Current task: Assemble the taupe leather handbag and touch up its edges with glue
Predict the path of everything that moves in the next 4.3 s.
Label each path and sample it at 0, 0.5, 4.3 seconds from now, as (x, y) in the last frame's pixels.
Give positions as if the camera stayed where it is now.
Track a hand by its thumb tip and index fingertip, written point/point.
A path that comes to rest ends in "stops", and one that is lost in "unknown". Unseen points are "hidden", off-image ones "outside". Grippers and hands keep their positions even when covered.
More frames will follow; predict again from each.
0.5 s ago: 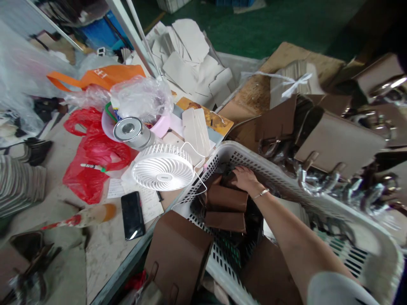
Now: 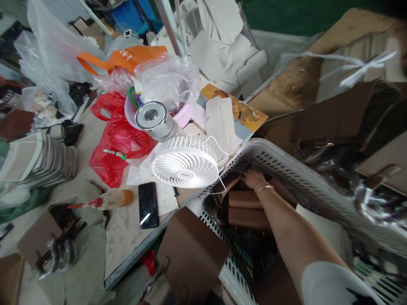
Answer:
right hand: (245, 180)/(245, 176) (219, 190)/(221, 181) unknown

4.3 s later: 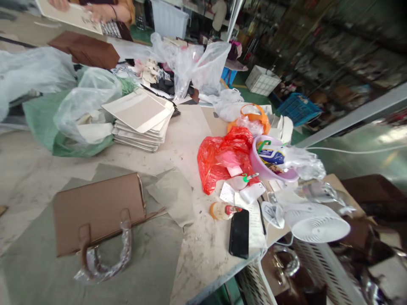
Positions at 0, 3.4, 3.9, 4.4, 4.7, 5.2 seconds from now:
taupe leather handbag: (100, 216) (100, 216) (100, 216) (100, 216) (104, 218) (91, 297)

